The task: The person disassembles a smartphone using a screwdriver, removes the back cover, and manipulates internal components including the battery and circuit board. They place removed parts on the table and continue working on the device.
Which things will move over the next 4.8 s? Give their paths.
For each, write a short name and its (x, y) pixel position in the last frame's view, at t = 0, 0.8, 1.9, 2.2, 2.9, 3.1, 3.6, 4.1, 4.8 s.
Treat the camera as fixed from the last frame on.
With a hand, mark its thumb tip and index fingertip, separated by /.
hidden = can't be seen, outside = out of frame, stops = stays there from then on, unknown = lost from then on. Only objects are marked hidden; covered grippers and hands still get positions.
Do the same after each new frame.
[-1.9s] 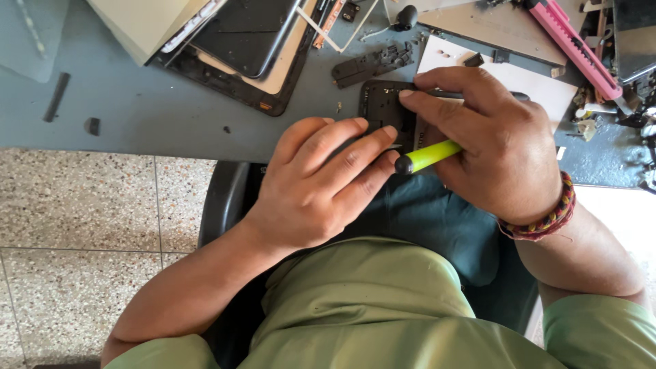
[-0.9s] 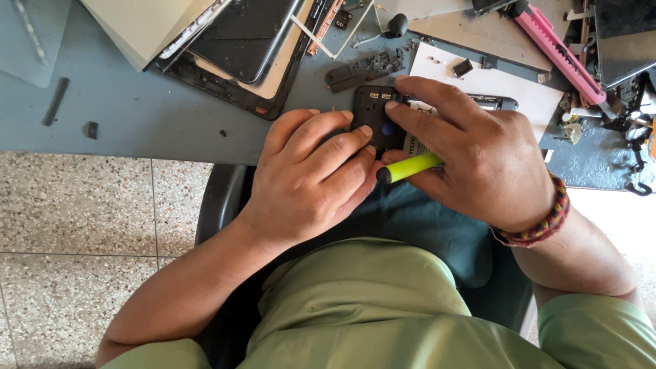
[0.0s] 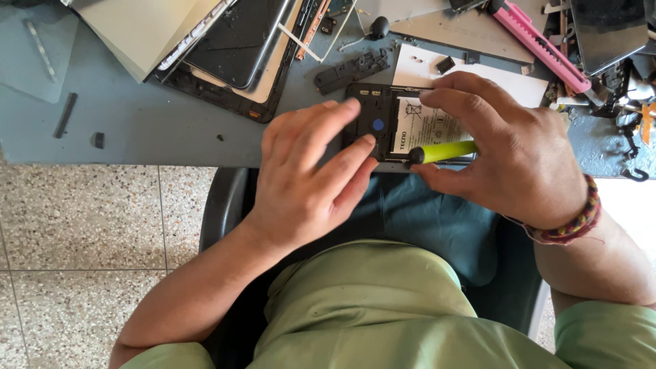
black smartphone with exposed battery: (426, 127) (408, 214) (412, 241) (410, 237) (415, 236) (416, 238) (412, 242) (414, 242) (439, 158)
lime green screwdriver: (455, 150) (479, 224) (499, 217) (489, 217) (475, 216) (482, 225) (481, 226) (492, 220) (573, 147)
left hand: (369, 160)/(367, 139) (386, 209)/(400, 187) (392, 256)/(421, 216) (388, 252)/(417, 211) (406, 232)/(422, 215) (402, 247)/(420, 227) (418, 247)/(418, 230) (412, 228)/(415, 222) (374, 176)/(353, 104)
right hand: (422, 166)/(433, 93) (425, 234)/(444, 159) (452, 240)/(438, 215) (449, 233)/(440, 221) (447, 230)/(435, 211) (445, 236)/(436, 220) (448, 252)/(439, 226) (448, 237)/(449, 222) (535, 175)/(523, 131)

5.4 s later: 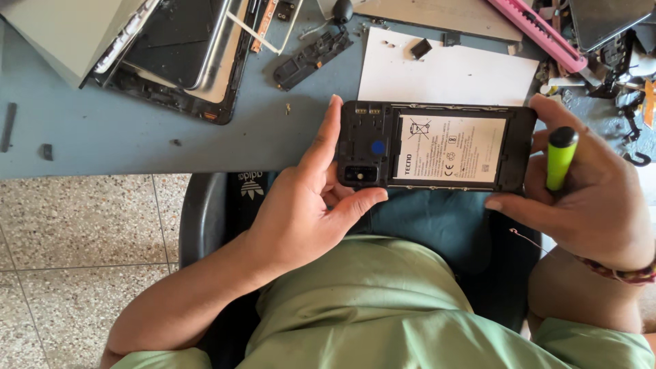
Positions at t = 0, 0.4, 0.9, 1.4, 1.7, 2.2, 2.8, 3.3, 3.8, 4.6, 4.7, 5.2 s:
black smartphone with exposed battery: (437, 147) (436, 135) (442, 133) (442, 131) (440, 131) (437, 128) (433, 120) stops
lime green screwdriver: (559, 167) (548, 159) (555, 153) (557, 151) (556, 151) (541, 163) (538, 161) (620, 157) (552, 66) (538, 85) (531, 101) (518, 118)
left hand: (378, 199)/(328, 98) (383, 186)/(336, 95) (365, 176)/(385, 149) (369, 174)/(385, 150) (368, 175)/(383, 150) (349, 179)/(379, 153) (348, 184)/(375, 152) (371, 179)/(378, 152) (373, 179)/(380, 152) (377, 149)/(370, 114) (384, 145)/(377, 106) (383, 148)/(382, 131)
right hand: (498, 203)/(529, 104) (491, 193)/(525, 106) (504, 187)/(520, 102) (509, 185)/(523, 104) (506, 180)/(526, 102) (497, 177)/(523, 113) (500, 162)/(524, 112) (602, 160)/(555, 150) (530, 71)/(544, 52) (546, 95)/(547, 68) (539, 113)/(537, 85) (517, 129)/(518, 103)

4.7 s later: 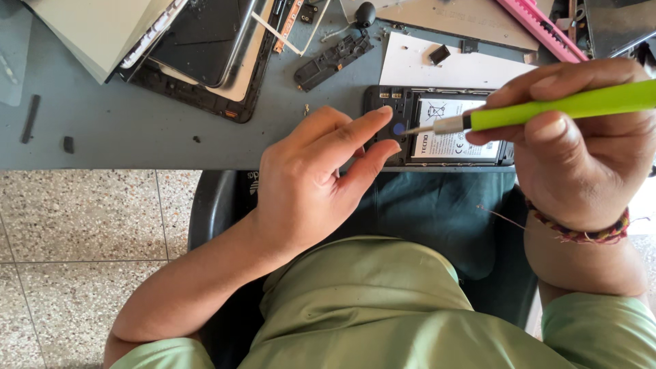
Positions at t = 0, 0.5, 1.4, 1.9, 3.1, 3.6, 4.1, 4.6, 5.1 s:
lime green screwdriver: (543, 111) (530, 126) (515, 105) (488, 102) (460, 92) (440, 114) (541, 28) (523, 8) (522, 83)
left hand: (394, 150)/(389, 111) (393, 153)/(393, 136) (400, 162)/(389, 126) (400, 164)/(388, 124) (400, 162)/(390, 122) (400, 161)/(390, 123) (398, 162)/(391, 125) (399, 160)/(391, 125) (385, 142)/(377, 109)
right hand: (552, 123)/(549, 95) (530, 138)/(530, 112) (506, 115)/(532, 64) (463, 112)/(501, 65) (432, 106)/(440, 68) (418, 130)/(434, 101) (526, 47)/(512, 36) (509, 30)/(509, 15) (539, 95)/(560, 61)

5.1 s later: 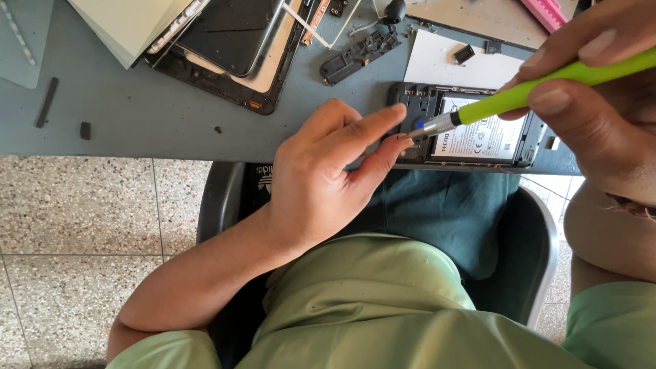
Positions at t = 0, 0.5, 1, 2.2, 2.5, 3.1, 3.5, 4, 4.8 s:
lime green screwdriver: (543, 88) (543, 97) (520, 124) (502, 74) (498, 74) (473, 77) (483, 55) (485, 61) (475, 56)
left hand: (403, 143)/(399, 108) (403, 142)/(398, 126) (403, 146)/(395, 123) (416, 165)/(410, 125) stops
right hand: (560, 101)/(585, 67) (544, 114)/(575, 75) (522, 151)/(561, 116) (493, 84)/(526, 51) (485, 83)/(517, 50) (467, 88)/(463, 77) (466, 78)/(473, 36) (467, 79)/(476, 51) (448, 80)/(463, 43)

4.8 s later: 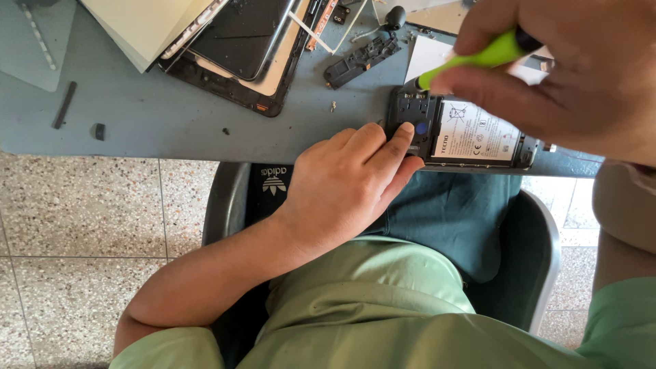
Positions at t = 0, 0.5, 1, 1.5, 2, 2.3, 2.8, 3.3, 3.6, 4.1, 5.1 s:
lime green screwdriver: (475, 62) (474, 60) (471, 60) (475, 55) (474, 64) (486, 61) (536, 51) (514, 21) (522, 28) (525, 108) (501, 129)
right hand: (448, 85)/(463, 49) (448, 83)/(465, 53) (449, 76)/(458, 43) (452, 84)/(472, 43) (450, 88)/(456, 48) (468, 88)/(480, 42) (498, 72)/(512, 42) (518, 48)/(528, 22) (509, 52)/(534, 22) (509, 127)/(540, 94) (507, 144)/(550, 132)

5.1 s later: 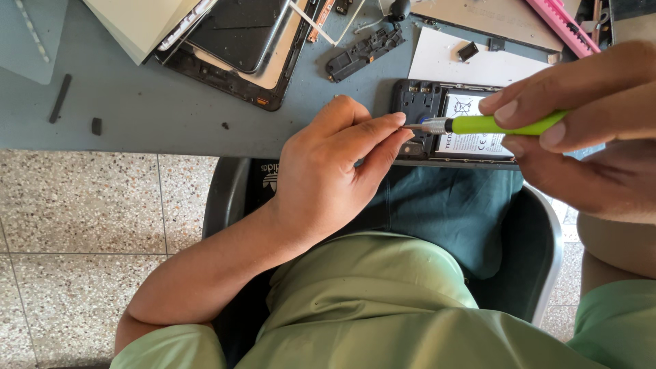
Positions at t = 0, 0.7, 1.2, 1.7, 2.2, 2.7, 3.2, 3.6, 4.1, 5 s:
lime green screwdriver: (507, 124) (510, 127) (510, 132) (508, 130) (506, 133) (547, 87) (536, 88) (534, 86) (540, 76) (541, 73)
right hand: (513, 139)/(559, 127) (522, 140)/(554, 137) (526, 143)/(556, 141) (520, 139)/(551, 139) (516, 141)/(542, 141) (546, 104)/(567, 90) (530, 105)/(546, 89) (524, 101)/(535, 80) (513, 88)/(506, 89) (518, 88)/(524, 57)

